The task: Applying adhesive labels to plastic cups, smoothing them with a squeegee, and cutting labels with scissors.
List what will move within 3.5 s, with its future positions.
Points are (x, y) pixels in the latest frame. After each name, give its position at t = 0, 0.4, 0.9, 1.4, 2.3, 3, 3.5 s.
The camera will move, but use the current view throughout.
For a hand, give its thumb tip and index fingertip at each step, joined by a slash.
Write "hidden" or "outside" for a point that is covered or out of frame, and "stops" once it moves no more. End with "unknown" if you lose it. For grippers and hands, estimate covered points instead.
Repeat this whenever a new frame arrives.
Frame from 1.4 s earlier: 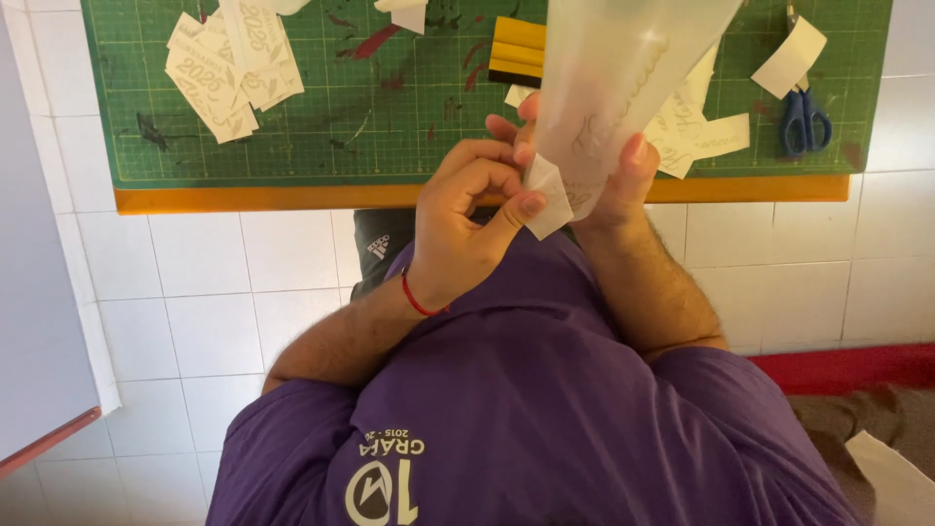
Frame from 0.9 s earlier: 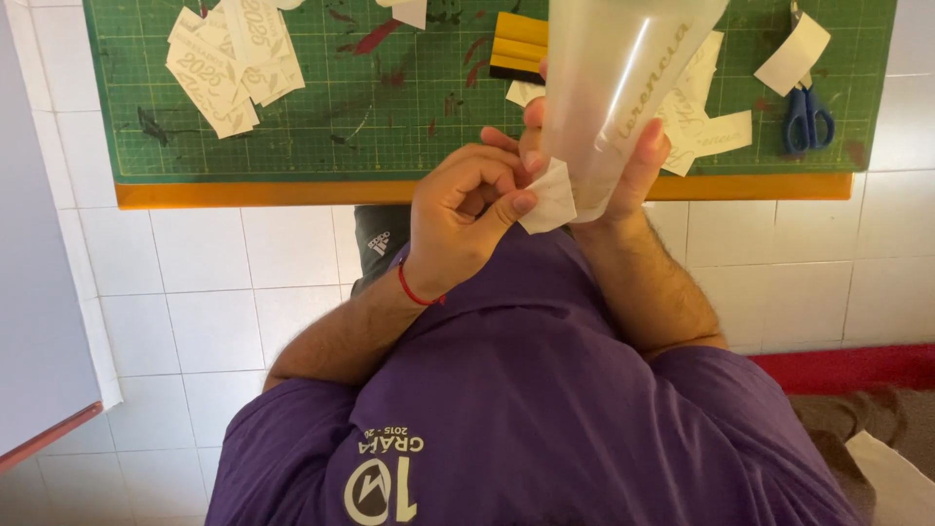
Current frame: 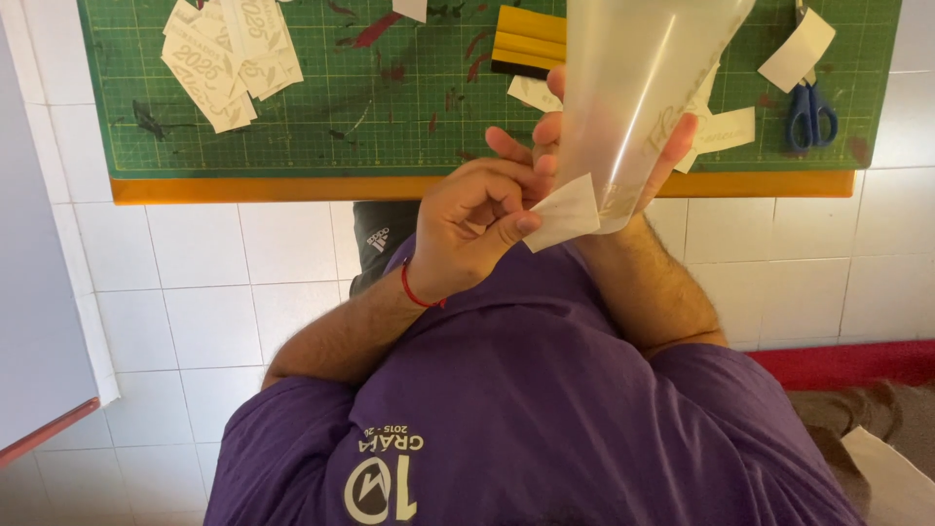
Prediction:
translucent plastic cup with gold lettering: (634, 99) (643, 97) (656, 101) (686, 98) (625, 172) outside (924, 20)
small white piece of transfer tape: (564, 213) (572, 218) (527, 267) (524, 270) hidden hidden hidden
left hand: (538, 215)/(521, 219) (538, 232)/(523, 233) (509, 243)/(494, 267) (522, 237)/(565, 215) (521, 174)/(530, 150) outside outside
right hand: (700, 127)/(554, 79) (711, 113)/(560, 78) (724, 129)/(578, 65) (704, 160)/(612, 66) (607, 201)/(591, 113) (823, 59)/outside (881, 87)/outside

